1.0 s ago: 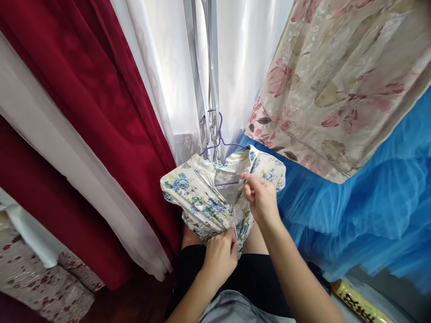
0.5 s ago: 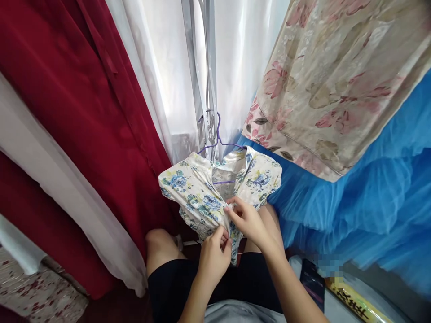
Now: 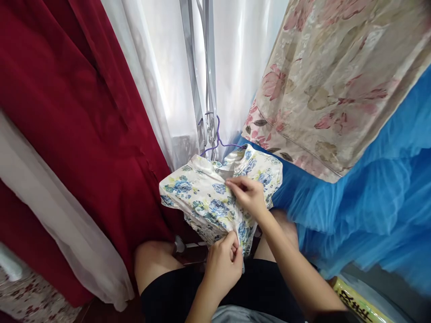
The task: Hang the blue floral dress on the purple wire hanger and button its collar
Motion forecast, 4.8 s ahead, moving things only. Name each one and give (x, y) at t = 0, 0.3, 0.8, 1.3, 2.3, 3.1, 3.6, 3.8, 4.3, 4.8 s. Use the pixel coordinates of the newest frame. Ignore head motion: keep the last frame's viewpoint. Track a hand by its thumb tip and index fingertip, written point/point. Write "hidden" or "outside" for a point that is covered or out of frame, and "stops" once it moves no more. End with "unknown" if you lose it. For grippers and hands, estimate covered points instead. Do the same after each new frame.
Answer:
blue floral dress: (217, 208) (220, 206) (225, 208) (220, 205) (222, 210) (216, 200) (225, 202) (227, 199) (253, 211) (237, 244)
left hand: (238, 249)/(236, 254) (237, 246)/(236, 251) (226, 160)/(226, 167) (223, 157)/(221, 168) (221, 160)/(223, 171) (189, 174)/(169, 159) (169, 177)/(171, 175) (185, 182)/(187, 180) (230, 203)/(228, 198) (240, 223)/(246, 216)
right hand: (228, 184)/(227, 184) (228, 159)/(226, 161) (232, 170)/(229, 174) (225, 175)/(220, 173) (225, 174)/(227, 186) (216, 215)/(226, 223) (218, 218)/(227, 230) (221, 209)/(226, 223) (270, 220)/(271, 231) (250, 228)/(233, 223)

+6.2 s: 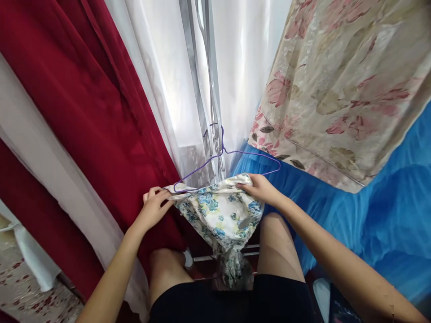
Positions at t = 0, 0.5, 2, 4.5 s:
blue floral dress: (222, 217) (210, 219) (221, 216) (214, 231)
left hand: (175, 200)/(178, 197) (196, 174)/(198, 170) (162, 198)/(164, 194) (192, 251)/(214, 237)
right hand: (238, 185)/(237, 185) (228, 189)/(231, 195) (281, 168)/(264, 171) (238, 241)/(240, 252)

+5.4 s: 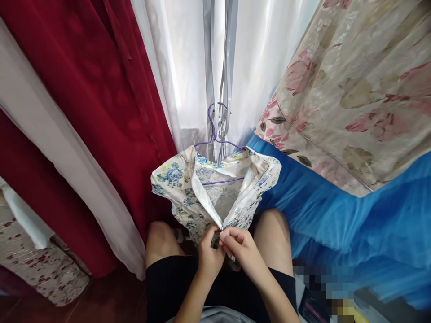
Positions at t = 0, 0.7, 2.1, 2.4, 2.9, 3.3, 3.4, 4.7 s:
blue floral dress: (215, 205) (212, 204) (226, 203) (234, 230) (245, 253) (286, 233) (265, 217) (226, 205)
left hand: (224, 234)/(225, 231) (221, 246)/(217, 248) (190, 190)/(191, 193) (224, 209)/(227, 213) (242, 212)/(241, 199) (255, 248)/(255, 244) (245, 235)/(244, 230) unknown
right hand: (219, 232)/(222, 246) (211, 161)/(209, 173) (244, 204)/(241, 212) (239, 209)/(237, 214) (239, 245)/(245, 248) (320, 184)/(323, 192) unknown

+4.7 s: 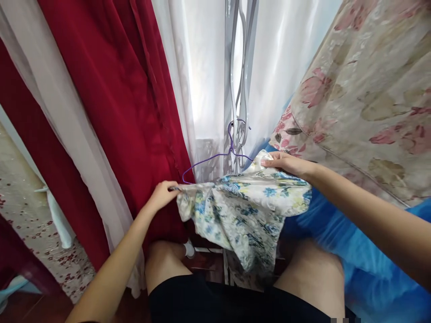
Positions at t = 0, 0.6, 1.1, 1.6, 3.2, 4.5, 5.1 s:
blue floral dress: (246, 215) (235, 217) (240, 210) (160, 251) (233, 221) (242, 206) (247, 208)
purple wire hanger: (231, 160) (231, 153) (220, 143) (155, 185) (257, 158) stops
right hand: (260, 165)/(263, 168) (283, 178)/(274, 174) (296, 145)/(289, 153) (247, 227)/(236, 185) unknown

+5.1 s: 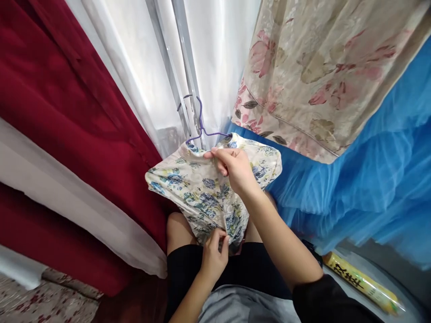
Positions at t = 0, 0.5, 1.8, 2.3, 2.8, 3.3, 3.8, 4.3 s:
blue floral dress: (214, 193) (217, 199) (218, 192) (235, 197) (258, 227) (254, 253) (217, 220) (204, 204)
left hand: (226, 236)/(227, 239) (204, 164)/(207, 161) (145, 184)/(154, 184) (200, 193)/(204, 194) (235, 204)/(239, 209) (242, 266)/(243, 257) (165, 212)/(165, 204) (162, 165)/(164, 163)
right hand: (211, 149)/(211, 167) (215, 162)/(214, 176) (214, 209)/(212, 222) (256, 203)/(257, 208) (244, 205)/(223, 211) (269, 253)/(259, 255) (239, 209)/(237, 203) (235, 170)/(226, 169)

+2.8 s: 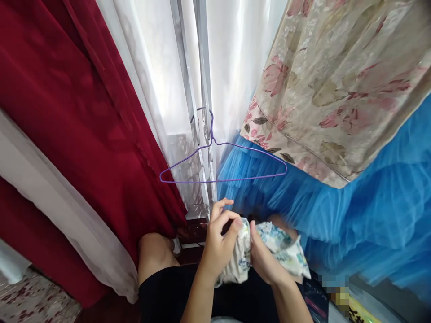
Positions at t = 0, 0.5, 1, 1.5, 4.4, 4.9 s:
blue floral dress: (259, 247) (253, 274) (217, 232) (205, 213) hidden hidden
left hand: (237, 218)/(241, 224) (239, 288)/(241, 277) (165, 216)/(166, 208) (168, 169)/(171, 168) unknown
right hand: (247, 220)/(224, 224) (270, 277)/(259, 278) (241, 224)/(239, 217) (240, 182)/(231, 180) unknown

